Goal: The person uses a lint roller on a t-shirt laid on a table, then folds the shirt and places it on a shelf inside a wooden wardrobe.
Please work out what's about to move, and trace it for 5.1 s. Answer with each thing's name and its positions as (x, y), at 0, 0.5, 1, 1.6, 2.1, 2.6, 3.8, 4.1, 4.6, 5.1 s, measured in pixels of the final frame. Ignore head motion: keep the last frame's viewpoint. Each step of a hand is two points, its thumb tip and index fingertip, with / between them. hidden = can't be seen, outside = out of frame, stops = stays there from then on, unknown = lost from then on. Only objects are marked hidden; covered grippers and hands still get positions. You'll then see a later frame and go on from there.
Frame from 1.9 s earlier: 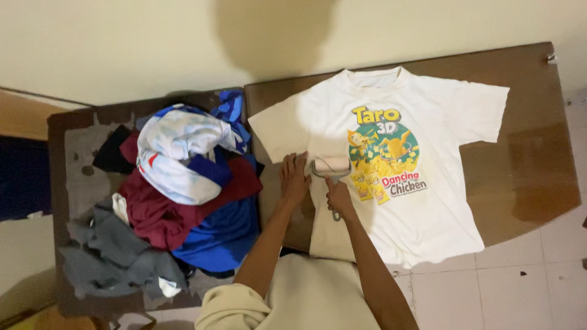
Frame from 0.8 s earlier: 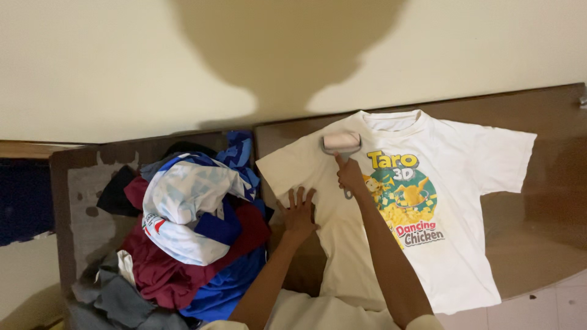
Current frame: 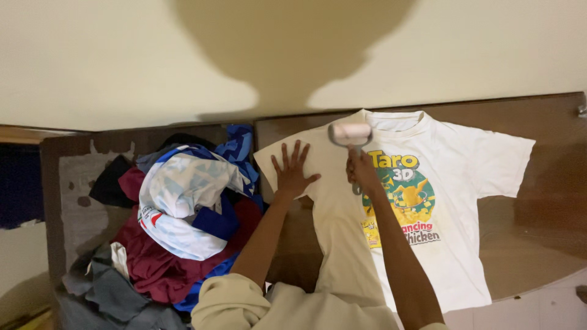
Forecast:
lint roller with grey handle: (351, 143) (335, 142) (335, 157) (339, 178) (337, 176) (339, 198) (328, 222) (340, 253) (412, 218) (423, 178)
left hand: (320, 178)/(306, 145) (318, 171)/(309, 143) (309, 166)/(309, 143) (319, 156)/(315, 129) (307, 180)/(315, 158) (313, 170)/(319, 148) (312, 193)/(305, 169) (309, 203)/(301, 183) (317, 225)/(312, 203) (332, 219)/(320, 195)
right hand: (351, 147)/(351, 160) (330, 146)/(333, 163) (329, 161)/(330, 178) (333, 183)/(335, 200) (331, 181)/(333, 196) (333, 203)/(335, 218) (323, 232)/(329, 242) (340, 265)/(344, 274) (405, 234)/(404, 228) (416, 196)/(426, 183)

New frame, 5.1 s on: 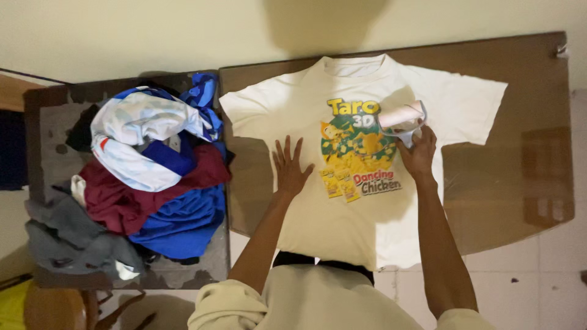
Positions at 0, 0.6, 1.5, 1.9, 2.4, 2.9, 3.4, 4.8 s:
white printed t-shirt: (358, 160) (352, 160) (309, 150) (316, 103) stops
lint roller with grey handle: (404, 124) (415, 138) (300, 146) (287, 121) (276, 123) (272, 90) (266, 61) (273, 70)
left hand: (312, 166)/(300, 140) (325, 170)/(307, 145) (246, 154)/(241, 139) (252, 139)/(239, 101) (250, 131)/(233, 89) (252, 132)/(228, 82) stops
right hand: (397, 143)/(407, 129) (406, 155)/(411, 142) (300, 155)/(302, 158) (287, 129)/(290, 134) (272, 129)/(283, 137) (266, 94)/(276, 106) (261, 65)/(270, 75) (267, 76)/(272, 86)

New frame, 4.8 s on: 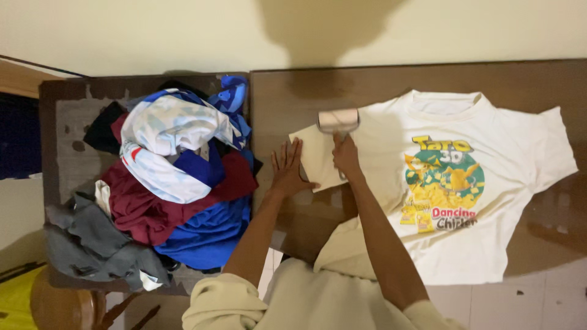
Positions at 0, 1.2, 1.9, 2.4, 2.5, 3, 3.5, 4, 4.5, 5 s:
lint roller with grey handle: (339, 126) (339, 184) (317, 131) (314, 135) (320, 158) (326, 176) (307, 144) (303, 111) (445, 180) (555, 220)
left hand: (319, 191)/(299, 141) (316, 189)/(299, 139) (320, 191)/(295, 142) (320, 181)/(285, 142) (320, 179)/(286, 141) (320, 178)/(289, 142) (323, 185)/(287, 146) (319, 187)/(285, 148) (328, 187)/(316, 158) (392, 202)/(398, 180)
right hand: (334, 133)/(336, 140) (337, 180)/(343, 192) (319, 134)/(328, 147) (326, 137)/(329, 146) (330, 157)/(336, 165) (335, 176)/(346, 181) (316, 149)/(325, 162) (306, 120)/(317, 121) (415, 182)/(423, 178) (496, 218)/(504, 224)

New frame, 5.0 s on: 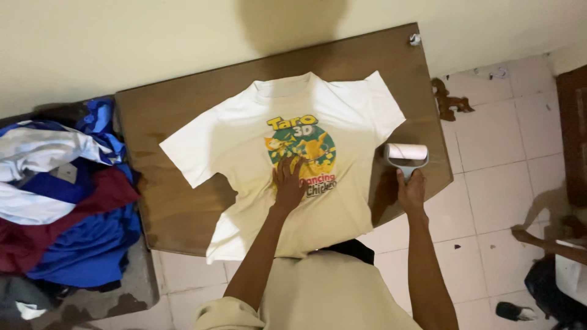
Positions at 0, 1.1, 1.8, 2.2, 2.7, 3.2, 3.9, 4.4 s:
white printed t-shirt: (301, 168) (302, 153) (293, 161) (298, 164) (287, 171) (288, 172) (259, 167) (262, 166)
lint roller with grey handle: (406, 160) (400, 119) stops
left hand: (304, 182)/(302, 159) (322, 166)/(306, 152) (293, 158)/(289, 157) (307, 182)/(307, 182) (301, 175)/(302, 168) (304, 164)/(305, 154) (273, 161)/(276, 156) (256, 160)/(254, 152)
right hand: (398, 171)/(408, 175) (340, 147)/(341, 138) (346, 149)/(344, 146) (307, 157)/(306, 155) (305, 195)/(307, 191) (312, 177)/(306, 166) (292, 165)/(293, 151) (293, 172)/(294, 161)

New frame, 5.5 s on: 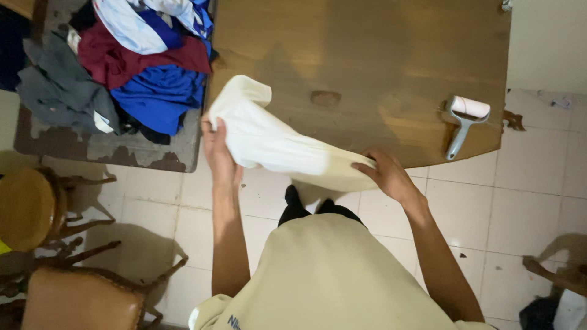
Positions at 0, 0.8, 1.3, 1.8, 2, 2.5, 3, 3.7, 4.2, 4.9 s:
white printed t-shirt: (289, 149) (339, 107) (372, 87) (368, 71) (370, 72) (368, 56) (366, 69) (357, 80) (359, 76) (362, 70)
left hand: (219, 118)/(218, 107) (197, 41)/(193, 34) outside (315, 17)/outside (317, 24)/(311, 4) (298, 6)/outside (278, 113)/(261, 107) (257, 132)/(254, 136) (259, 133)/(255, 133) (324, 149)/(323, 142)
right hand: (354, 166)/(363, 160) (453, 77)/(473, 78) (476, 9)/(480, 14) (432, 15)/outside (432, 21)/(458, 6) outside (435, 135)/(458, 137) (447, 154)/(458, 156) (442, 161)/(447, 170) (444, 165)/(449, 173)

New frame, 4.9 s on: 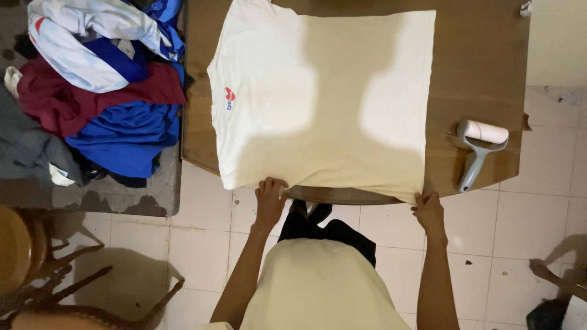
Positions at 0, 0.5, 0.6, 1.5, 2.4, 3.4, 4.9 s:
white printed t-shirt: (321, 103) (326, 100) (325, 101) (326, 107) (339, 112) (330, 122) (335, 143)
left hand: (288, 192)/(286, 185) (280, 183)/(281, 180) (283, 185)/(283, 183) (228, 137)/(219, 120) (268, 6)/outside (216, 94)/(216, 97) (260, 115)/(230, 101)
right hand: (416, 193)/(422, 200) (422, 190)/(432, 191) (422, 191)/(431, 192) (330, 139)/(336, 142) (429, 33)/(442, 24) (430, 50)/(428, 49) (435, 82)/(433, 82)

